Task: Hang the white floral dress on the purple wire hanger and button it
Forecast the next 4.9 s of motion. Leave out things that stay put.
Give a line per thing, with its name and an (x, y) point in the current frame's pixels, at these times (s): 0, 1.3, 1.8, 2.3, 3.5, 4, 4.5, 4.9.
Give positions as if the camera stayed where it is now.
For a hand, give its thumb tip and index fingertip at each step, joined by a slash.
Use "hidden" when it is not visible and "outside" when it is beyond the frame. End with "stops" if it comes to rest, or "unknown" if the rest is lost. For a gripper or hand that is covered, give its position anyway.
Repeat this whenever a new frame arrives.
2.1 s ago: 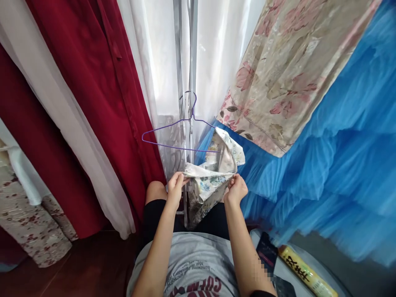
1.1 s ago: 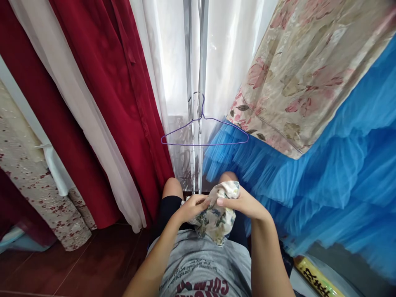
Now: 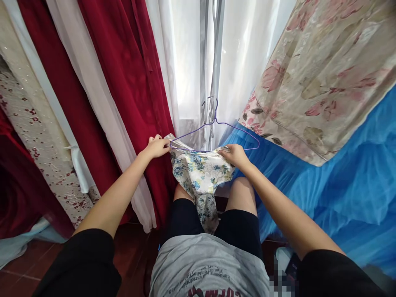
white floral dress: (203, 177) (214, 173) (216, 172) (212, 170) hidden hidden (201, 175) (204, 177)
left hand: (172, 149)/(171, 149) (190, 138)/(191, 138) (174, 137)/(174, 140) (167, 142)/(170, 144) unknown
right hand: (220, 151)/(225, 156) (252, 150)/(253, 136) (253, 143)/(247, 146) (257, 142)/(243, 143) (240, 247)/(243, 248) (232, 212)/(230, 214) (211, 183)/(214, 195) (214, 186)/(216, 189)

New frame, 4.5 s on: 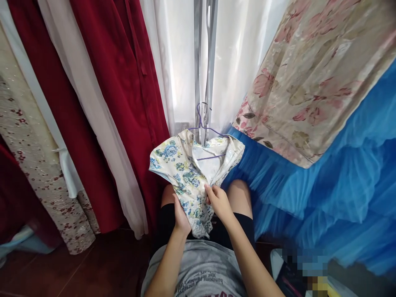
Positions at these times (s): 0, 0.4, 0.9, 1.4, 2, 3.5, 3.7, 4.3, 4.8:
white floral dress: (196, 177) (198, 180) (198, 180) (198, 170) (200, 175) (204, 190) (206, 194) (223, 224) (216, 187)
left hand: (183, 190)/(194, 184) (195, 194)/(192, 187) (182, 193)/(172, 189) (203, 198)/(203, 200) (202, 200)/(201, 203) (177, 173)/(177, 175) (191, 172)/(194, 173) (207, 233)/(211, 220) (199, 191)/(194, 194)
right hand: (205, 185)/(209, 198) (208, 188)/(210, 192) (208, 193)/(211, 202) (200, 192)/(200, 198) (197, 137)/(199, 142) (215, 189)/(214, 195) (203, 204)/(207, 194) (228, 207)/(232, 215) (240, 145)/(242, 143)

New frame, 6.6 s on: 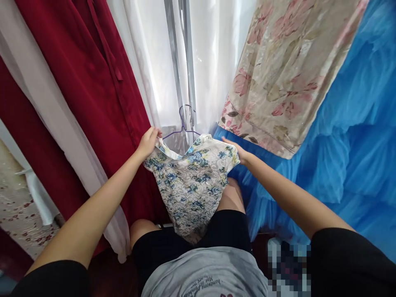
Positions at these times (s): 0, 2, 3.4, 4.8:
purple wire hanger: (185, 140) (190, 129) (192, 139) (192, 139)
left hand: (157, 127)/(161, 133) (157, 155)/(170, 158) (172, 203)/(162, 196) (189, 151)/(192, 146)
right hand: (221, 134)/(212, 146) (225, 150)/(228, 132) (194, 191)/(198, 200) (198, 142)/(198, 150)

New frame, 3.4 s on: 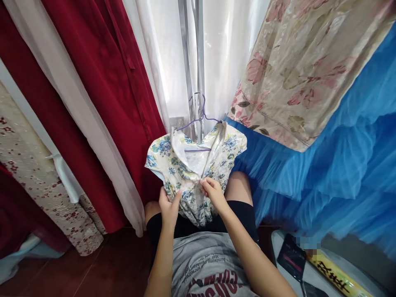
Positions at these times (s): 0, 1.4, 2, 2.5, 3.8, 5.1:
white floral dress: (196, 173) (203, 172) (198, 164) (216, 173) (214, 200) (205, 168)
purple wire hanger: (202, 132) (202, 132) (202, 132) (202, 132) (202, 132) (205, 124)
left hand: (180, 191)/(170, 184) (197, 141)/(200, 136) (150, 118)/(154, 125) (186, 167)/(186, 173) (182, 185)/(182, 187) (175, 133)/(178, 127)
right hand: (201, 181)/(204, 189) (206, 132)/(206, 141) (202, 149)/(204, 158) (236, 161)/(234, 168) (220, 178)/(227, 181) (240, 136)/(239, 137)

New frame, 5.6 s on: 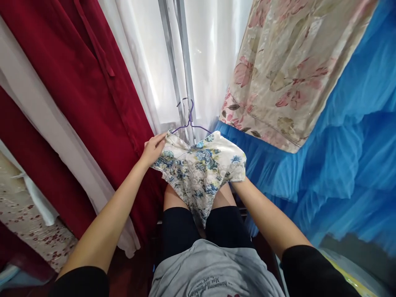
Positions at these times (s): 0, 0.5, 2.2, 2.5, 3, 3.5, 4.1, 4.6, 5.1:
white floral dress: (199, 172) (198, 174) (180, 178) (185, 177) (187, 176) (187, 178) (191, 181) (180, 180) (198, 186)
purple wire hanger: (191, 134) (195, 130) (176, 139) stops
left hand: (166, 141)/(170, 133) (147, 147)/(149, 150) (189, 191)/(196, 190) (189, 198)/(184, 188) (200, 203)/(198, 195) (195, 203)/(195, 207) (185, 167)/(189, 160) (139, 127)/(145, 129) unknown

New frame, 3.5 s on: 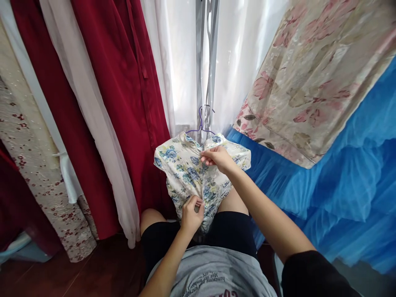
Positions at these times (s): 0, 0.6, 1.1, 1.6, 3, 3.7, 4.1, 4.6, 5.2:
white floral dress: (199, 177) (205, 179) (194, 177) (208, 187) (218, 177) (211, 176) (202, 175) (201, 177) (198, 174)
purple wire hanger: (201, 137) (201, 137) (201, 137) (201, 137) (201, 137) (201, 137) (201, 137) (201, 139) (184, 136)
left hand: (203, 202)/(203, 206) (201, 167)/(205, 161) (166, 124)/(169, 127) unknown
right hand: (199, 153)/(202, 157) (207, 140)/(208, 146) (201, 163)/(205, 169) (223, 187)/(222, 193) (231, 138)/(233, 138) (225, 143)/(225, 144) (225, 145)/(223, 142) (228, 145)/(226, 147) (218, 129)/(214, 140)

